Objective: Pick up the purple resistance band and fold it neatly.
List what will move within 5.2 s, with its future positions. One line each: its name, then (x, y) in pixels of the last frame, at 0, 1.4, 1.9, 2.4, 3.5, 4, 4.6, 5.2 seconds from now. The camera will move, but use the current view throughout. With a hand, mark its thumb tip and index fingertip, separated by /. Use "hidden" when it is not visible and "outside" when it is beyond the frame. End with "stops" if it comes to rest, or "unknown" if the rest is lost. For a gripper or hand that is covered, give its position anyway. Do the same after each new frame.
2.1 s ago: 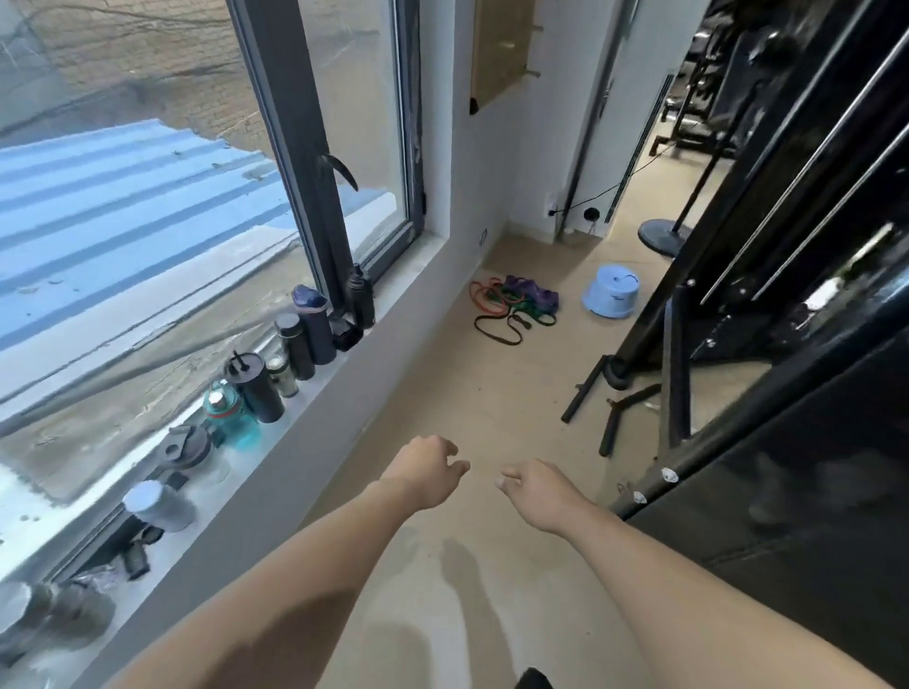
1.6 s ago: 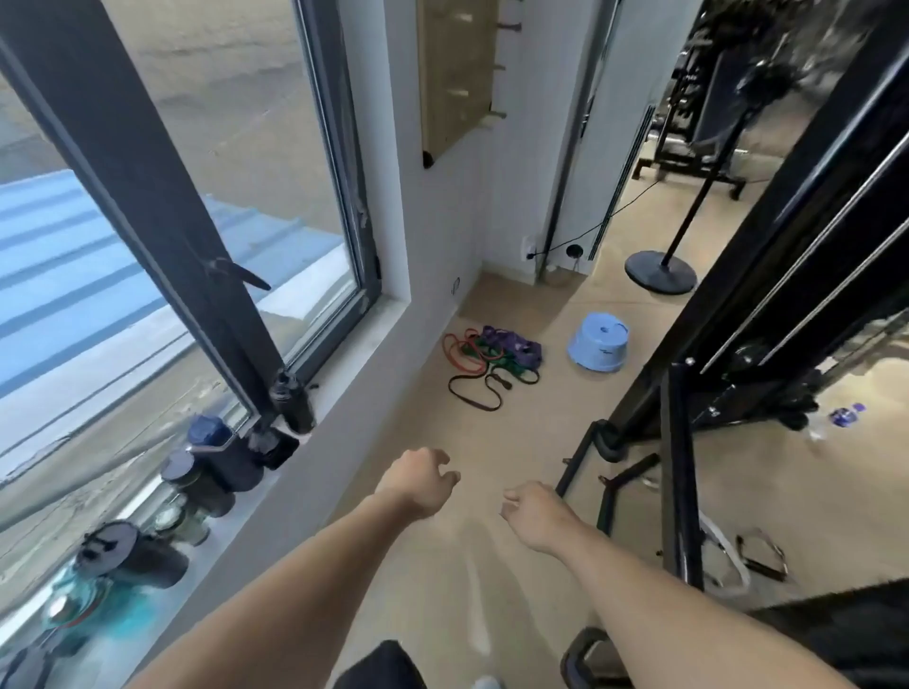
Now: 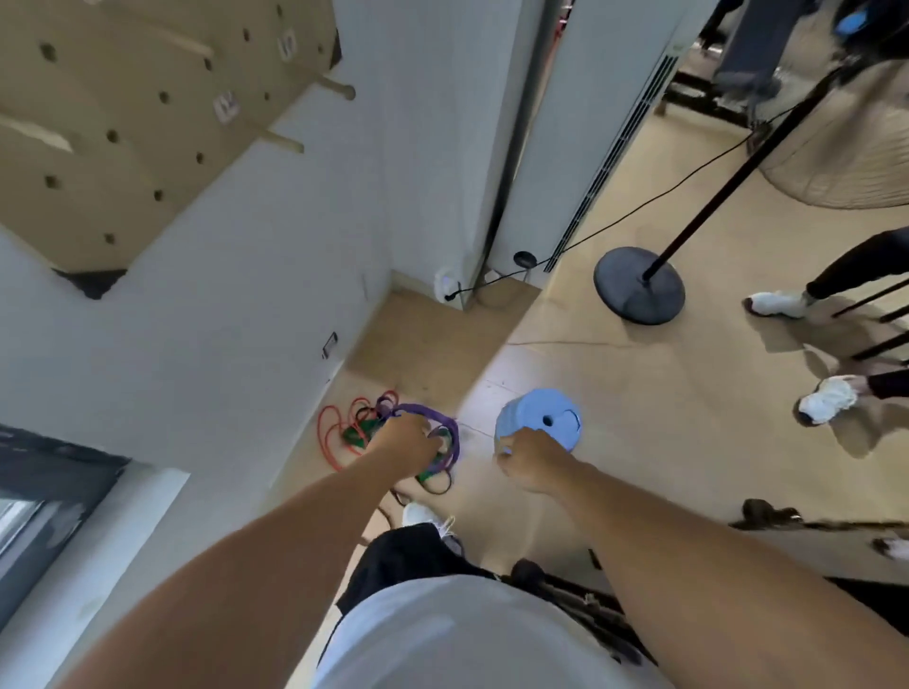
purple resistance band: (442, 430) (442, 430) (442, 430) (432, 434) (406, 403) (406, 405) (399, 415) (400, 408)
left hand: (435, 435)/(430, 434) (364, 412)/(358, 423) (389, 453)/(383, 468) (410, 422)/(393, 433) (382, 404)/(368, 406) (372, 402)/(382, 404) (357, 429)/(344, 435) (392, 407)/(386, 411)
right hand: (502, 453)/(511, 467) (388, 396)/(383, 403) (423, 435)/(401, 452) (413, 429)/(406, 435) (372, 399)/(369, 388) (369, 390)/(340, 379) (392, 417)/(390, 422) (367, 399)/(367, 408)

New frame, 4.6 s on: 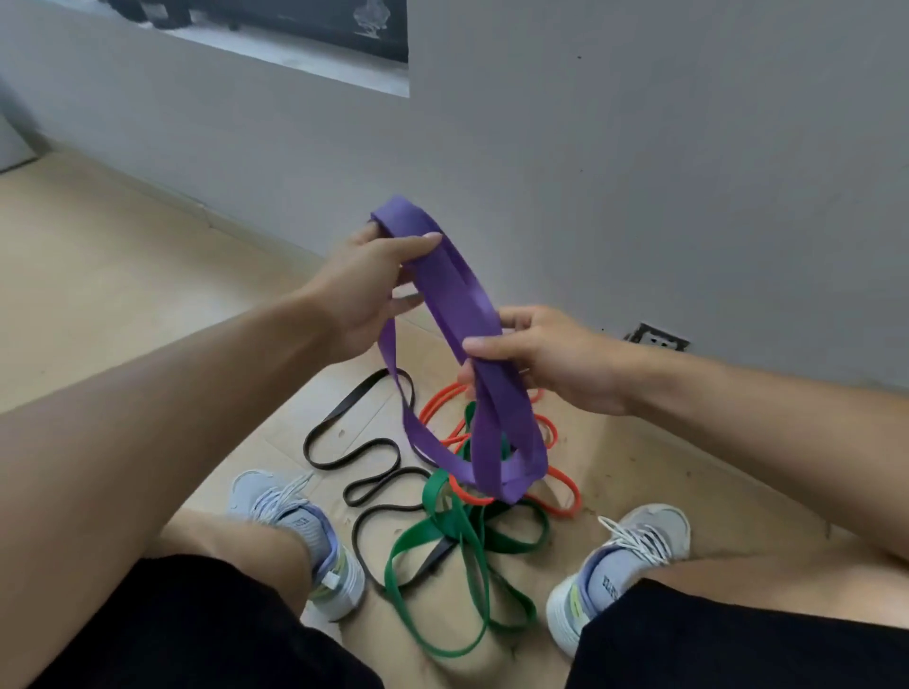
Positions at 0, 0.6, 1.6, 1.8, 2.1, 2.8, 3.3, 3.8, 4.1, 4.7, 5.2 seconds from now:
purple resistance band: (462, 334) (494, 364) (486, 375) (479, 366) (478, 357) (499, 402) (460, 404) (464, 409) (453, 416) (475, 309) (468, 343)
left hand: (434, 238)/(433, 238) (499, 349)/(493, 352) (506, 310)/(494, 288) (503, 261)/(485, 239) (438, 178)/(439, 179) (462, 364)/(443, 246) (471, 392)/(458, 378) (476, 376)/(457, 396) (473, 409)/(456, 406) (434, 229)/(419, 223) (484, 350)/(468, 295)
right hand: (469, 347)/(458, 346) (522, 301)/(503, 311) (478, 401)/(475, 309) (468, 409)/(463, 368) (495, 422)/(483, 400) (496, 353)/(502, 339) (467, 388)/(471, 340) (472, 341)/(479, 393) (467, 363)/(487, 393) (471, 374)/(473, 348) (493, 297)/(489, 271)

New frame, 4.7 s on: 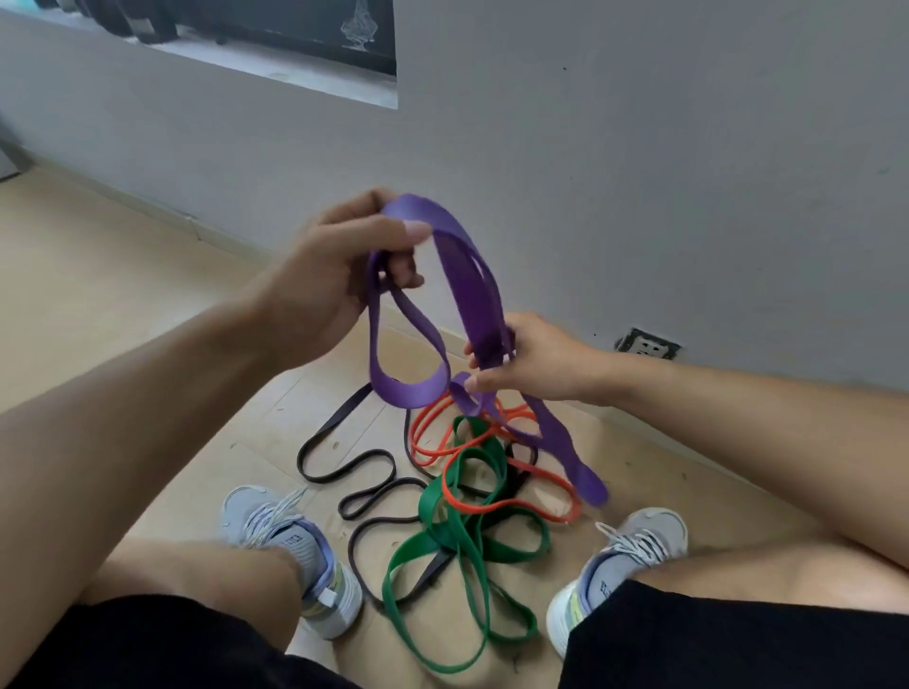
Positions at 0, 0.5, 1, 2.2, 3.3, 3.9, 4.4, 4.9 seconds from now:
purple resistance band: (469, 320) (462, 353) (479, 365) (463, 405) (442, 375) (463, 418) (461, 325) (446, 384)
left hand: (426, 241)/(410, 235) (478, 361)/(461, 305) (480, 364)/(481, 338) (473, 320)/(467, 329) (433, 307)/(448, 327) (488, 354)/(465, 318) (466, 381)/(432, 331) (486, 283)/(450, 272)
right hand: (465, 383)/(467, 358) (486, 306)/(481, 281) (488, 353)/(496, 316) (500, 326)/(476, 271) (481, 322)/(502, 308) (464, 409)/(463, 386) (472, 360)/(476, 328) (475, 388)/(486, 370)

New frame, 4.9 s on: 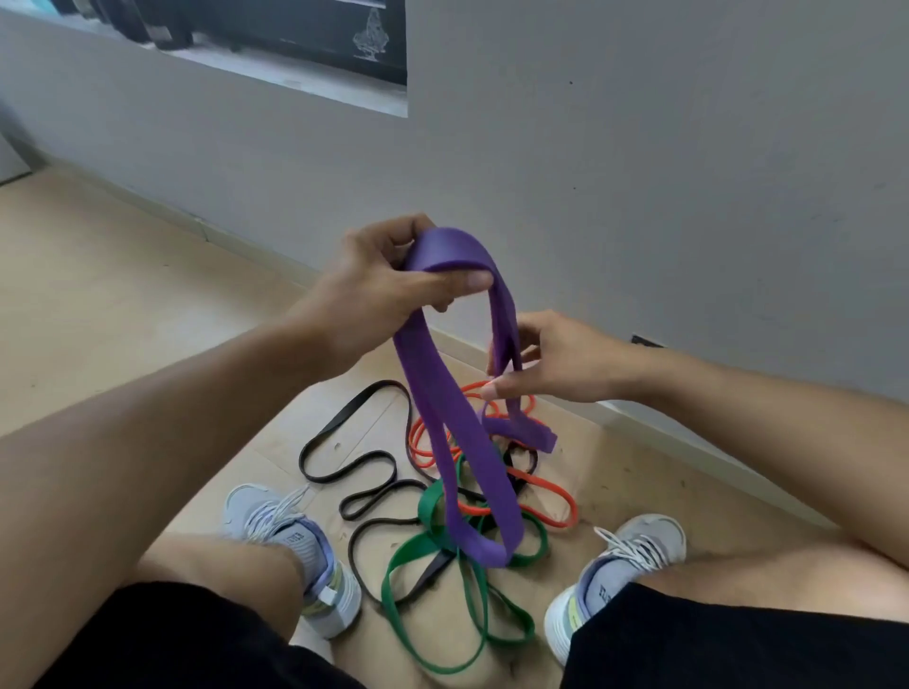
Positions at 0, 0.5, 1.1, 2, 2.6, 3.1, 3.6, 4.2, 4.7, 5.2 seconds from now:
purple resistance band: (452, 384) (491, 306) (459, 366) (474, 350) (493, 410) (447, 381) (462, 376) (469, 376) (474, 370) (450, 328)
left hand: (493, 286)/(458, 274) (463, 297)/(423, 284) (503, 322)/(481, 291) (386, 187)/(346, 152) (475, 410)/(468, 304) (456, 360)/(459, 335) (456, 355)/(449, 334) (459, 345)/(450, 319) (471, 335)/(466, 308) (397, 315)/(393, 301)
right hand: (479, 389)/(490, 372) (498, 278)/(520, 260) (470, 394)/(464, 356) (462, 377)/(468, 356) (465, 375)/(466, 314) (458, 389)/(457, 336) (470, 405)/(474, 377) (478, 394)/(495, 382) (459, 400)/(474, 383) (486, 342)/(486, 316)

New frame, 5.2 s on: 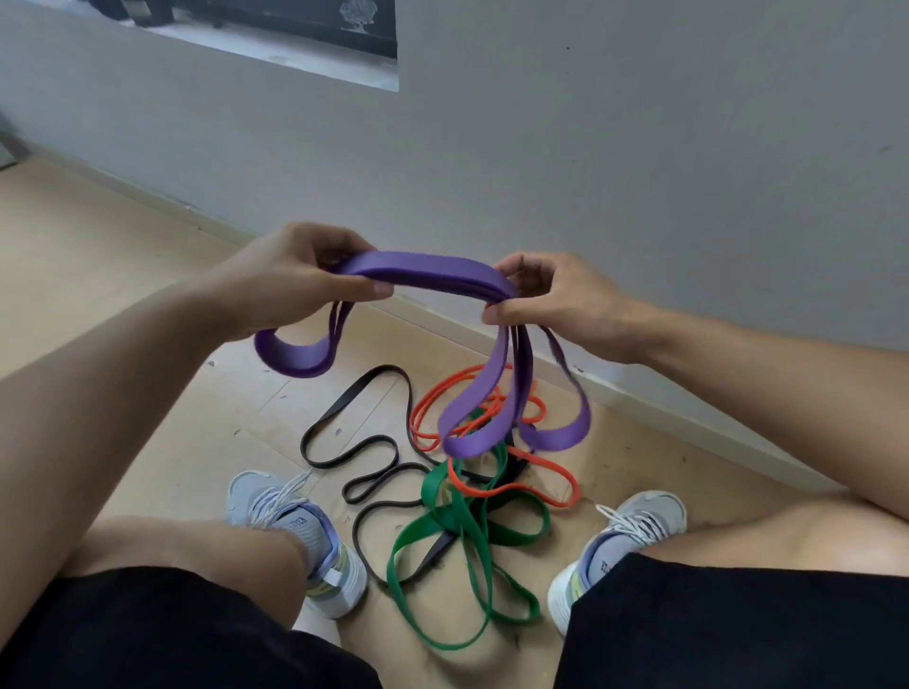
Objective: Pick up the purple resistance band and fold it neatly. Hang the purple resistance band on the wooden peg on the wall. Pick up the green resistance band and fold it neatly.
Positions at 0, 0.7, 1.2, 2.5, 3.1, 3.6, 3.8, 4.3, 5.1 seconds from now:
purple resistance band: (447, 305) (496, 317) (667, 214) hidden outside outside outside hidden hidden
left hand: (393, 293)/(389, 280) (495, 299)/(478, 270) (667, 107)/(661, 68) unknown
right hand: (485, 320)/(484, 293) (507, 312)/(510, 255) (703, 110)/(714, 54) unknown

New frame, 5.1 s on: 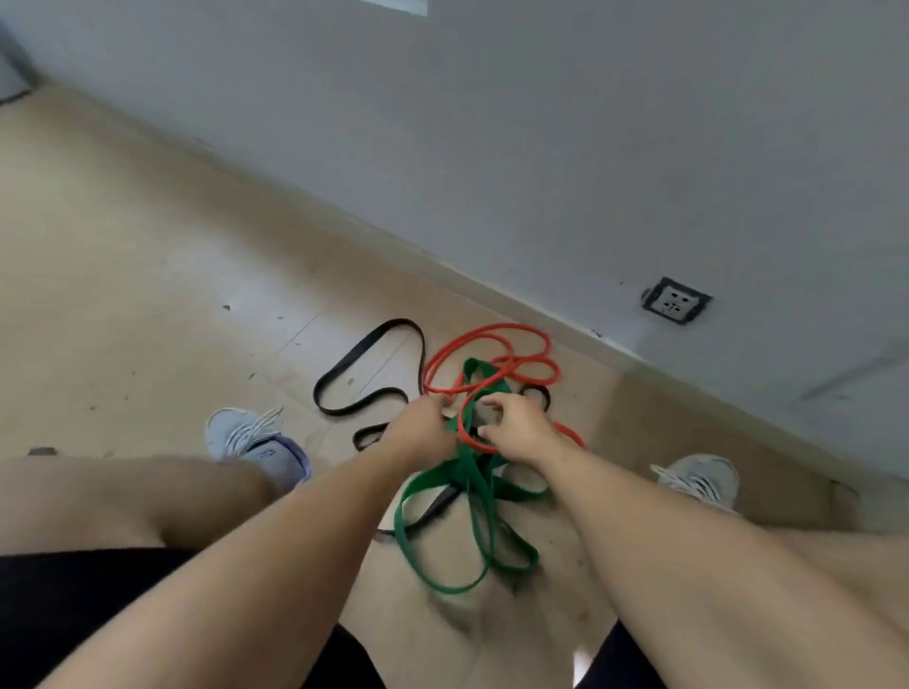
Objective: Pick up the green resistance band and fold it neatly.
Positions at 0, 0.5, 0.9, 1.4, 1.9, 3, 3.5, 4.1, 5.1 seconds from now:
green resistance band: (472, 483) (469, 473) (473, 470) (456, 401) (443, 344) (480, 360) (491, 340) (527, 329) (496, 317)
left hand: (459, 436)/(448, 406) (422, 502)/(408, 469) (435, 492)/(439, 507) (457, 346)/(468, 373) (447, 294)/(468, 262) (495, 250)/(487, 220) (533, 221)/(521, 171) (403, 246)/(418, 194) (518, 169)/(485, 163)
right hand: (479, 434)/(478, 406) (467, 521)/(486, 514) (461, 494)/(458, 490) (448, 375)/(451, 377) (518, 323)/(546, 288) (518, 246)/(508, 247) (462, 388)/(474, 357) (517, 249)/(523, 235) (487, 367)/(488, 350)

